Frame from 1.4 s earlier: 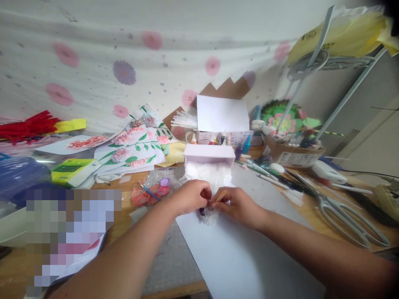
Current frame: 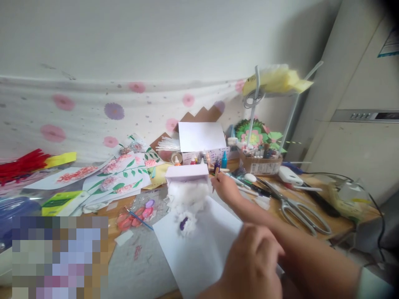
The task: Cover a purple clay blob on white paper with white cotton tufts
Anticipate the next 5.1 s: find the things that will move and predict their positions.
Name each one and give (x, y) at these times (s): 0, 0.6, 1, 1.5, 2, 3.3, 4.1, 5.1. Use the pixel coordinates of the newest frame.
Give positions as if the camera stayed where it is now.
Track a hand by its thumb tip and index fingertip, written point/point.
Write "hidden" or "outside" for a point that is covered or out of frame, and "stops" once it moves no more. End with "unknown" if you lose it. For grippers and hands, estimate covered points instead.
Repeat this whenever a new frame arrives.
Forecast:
wooden-handled needle tool: (216, 179) (218, 183) (214, 188) (205, 197) (194, 200) (194, 217) (194, 212) (208, 192)
thin white cotton tuft: hidden hidden (200, 206) (197, 205) (186, 202) (183, 216) (187, 222) hidden
left hand: (263, 258)/(283, 254) (255, 248)/(265, 219) (243, 243)/(256, 239) (182, 200)/(185, 200) (188, 202)/(189, 198) (186, 213)/(184, 212) (188, 223)/(189, 223) (187, 224)/(190, 229)
right hand: (214, 179)/(214, 186) (217, 181)/(217, 188) (213, 185)/(215, 192) (203, 196)/(203, 200) (193, 196)/(195, 202) (191, 224)/(193, 226) (189, 216)/(192, 221) (206, 190)/(208, 194)

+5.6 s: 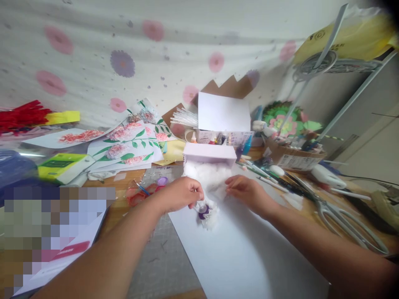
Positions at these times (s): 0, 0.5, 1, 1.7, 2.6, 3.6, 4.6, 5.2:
wooden-handled needle tool: (231, 188) (231, 187) (231, 181) (224, 181) (223, 187) (225, 177) (224, 189) (225, 209)
thin white cotton tuft: (220, 193) (222, 192) (218, 186) (213, 190) (210, 187) (209, 187) (209, 189) (211, 204)
left hand: (203, 197)/(202, 203) (203, 190)/(205, 190) (205, 190)/(208, 188) (210, 191)/(207, 187) (202, 186)/(202, 186) (200, 189)/(202, 188) (203, 191)/(201, 190) (206, 209)/(201, 212)
right hand: (227, 190)/(228, 195) (227, 185)/(227, 191) (229, 180)/(227, 184) (225, 177)/(226, 183) (222, 185)/(221, 190) (225, 171)/(226, 178) (221, 188)/(221, 192) (219, 218)/(216, 216)

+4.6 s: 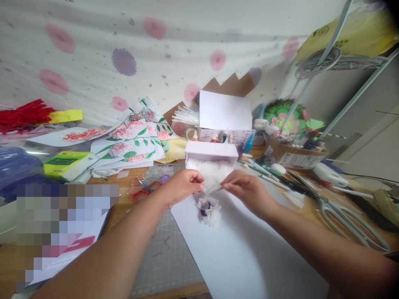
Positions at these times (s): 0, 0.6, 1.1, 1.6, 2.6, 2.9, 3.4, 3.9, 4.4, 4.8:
wooden-handled needle tool: (225, 186) (226, 205) (228, 190) (221, 195) (224, 193) (218, 193) (212, 192) (213, 194) (236, 185) (234, 181)
thin white cotton tuft: (211, 186) (213, 201) (213, 203) (209, 205) (209, 203) (207, 198) (204, 200) (204, 202) hidden hidden
left hand: (204, 188)/(203, 188) (208, 206)/(203, 209) (206, 209)/(203, 213) (202, 207)/(202, 211) (203, 211)/(210, 205) (198, 202)/(201, 203) (200, 200)/(201, 198) (197, 198)/(200, 200) (199, 200)/(199, 198) (205, 188)/(202, 187)
right hand: (223, 186)/(222, 189) (220, 214)/(217, 213) (222, 194)/(223, 200) (214, 200)/(216, 206) (218, 197)/(220, 203) (212, 196)/(216, 202) (207, 197)/(210, 202) (209, 196)/(209, 201) (234, 183)/(235, 189) (230, 179)/(232, 185)

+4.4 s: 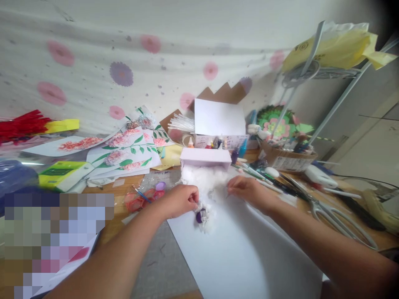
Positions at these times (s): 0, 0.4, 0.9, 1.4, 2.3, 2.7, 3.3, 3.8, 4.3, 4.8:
wooden-handled needle tool: (231, 190) (228, 187) (214, 194) (217, 201) (211, 203) (211, 203) (232, 183) (225, 184) stops
thin white cotton tuft: (218, 193) (218, 192) (199, 197) (204, 206) (203, 210) (202, 214) hidden hidden hidden hidden
thin white cotton tuft: hidden hidden hidden hidden hidden hidden hidden (215, 191) (210, 197) (209, 197)
left hand: (194, 207)/(195, 205) (200, 194)/(198, 194) (201, 193)/(197, 194) (206, 203)/(200, 202) (202, 211)/(203, 212) (202, 208)/(205, 210) (201, 218)/(201, 223) (202, 216)/(209, 213) (199, 218)/(200, 224) (203, 210)/(203, 211)
right hand: (228, 189)/(230, 195) (224, 185)/(226, 190) (207, 197)/(210, 203) (210, 209)/(214, 214) (207, 209)/(210, 214) (206, 213)/(210, 216) (229, 181)/(229, 187) (222, 186)/(224, 190) (219, 191)/(221, 196) (216, 189)/(219, 196)

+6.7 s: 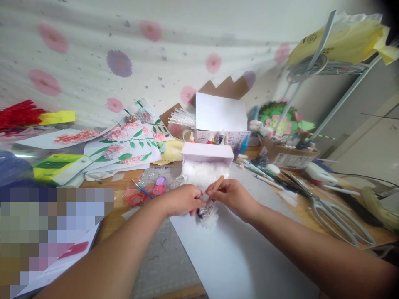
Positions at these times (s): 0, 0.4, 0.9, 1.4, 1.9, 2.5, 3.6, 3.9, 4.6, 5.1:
wooden-handled needle tool: (216, 187) (215, 188) (211, 196) (234, 185) (229, 183) (213, 190) (234, 175) (233, 175) (228, 179) (219, 187)
thin white cotton tuft: (205, 199) (205, 202) (204, 209) hidden hidden hidden hidden hidden hidden hidden
thin white cotton tuft: hidden hidden hidden (222, 190) (215, 192) (206, 204) hidden hidden hidden hidden
thin white cotton tuft: hidden hidden hidden hidden hidden hidden hidden (223, 180) (214, 184) (204, 194)
left hand: (206, 204)/(197, 210) (204, 201)/(196, 210) (202, 204)/(202, 207) (204, 213)/(207, 213) (199, 214)/(206, 215) (198, 216)/(206, 216) (195, 219)/(210, 214) (198, 205)/(203, 207) (207, 186)/(207, 182) (198, 191)/(199, 189)
right hand: (209, 193)/(207, 196) (210, 197)/(210, 201) (208, 205)/(209, 210) (232, 184)/(233, 189) (222, 186)/(223, 193) (209, 198)/(211, 203) (232, 172)/(232, 177) (230, 172)/(230, 177) (224, 180)/(225, 186) (210, 192)/(210, 197)

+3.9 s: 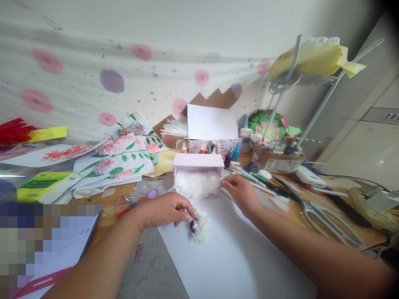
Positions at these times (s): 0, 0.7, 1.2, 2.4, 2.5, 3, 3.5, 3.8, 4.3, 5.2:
wooden-handled needle tool: (224, 184) (216, 190) (210, 198) (215, 197) (213, 199) (208, 207) (227, 187) (226, 183) (213, 197) (209, 207)
thin white cotton tuft: (214, 190) (204, 195) (195, 206) (201, 206) (201, 209) (198, 217) hidden hidden hidden hidden
thin white cotton tuft: hidden hidden hidden hidden hidden hidden hidden (217, 187) (204, 201) (197, 216)
left hand: (189, 218)/(196, 220) (198, 198)/(198, 193) (190, 203)/(191, 201) (194, 216)/(197, 217) (192, 217)/(197, 216) (195, 212)/(195, 214) (191, 227)/(197, 221) (192, 237)/(206, 227) (200, 201)/(199, 198) (195, 206)/(196, 209)
right hand: (221, 182)/(221, 187) (213, 191)/(214, 197) (201, 204)/(201, 209) (208, 204)/(211, 209) (205, 203)/(208, 209) (203, 218)/(204, 223) (224, 183)/(225, 189) (222, 182)/(224, 186) (212, 192)/(214, 197) (200, 217)/(202, 220)

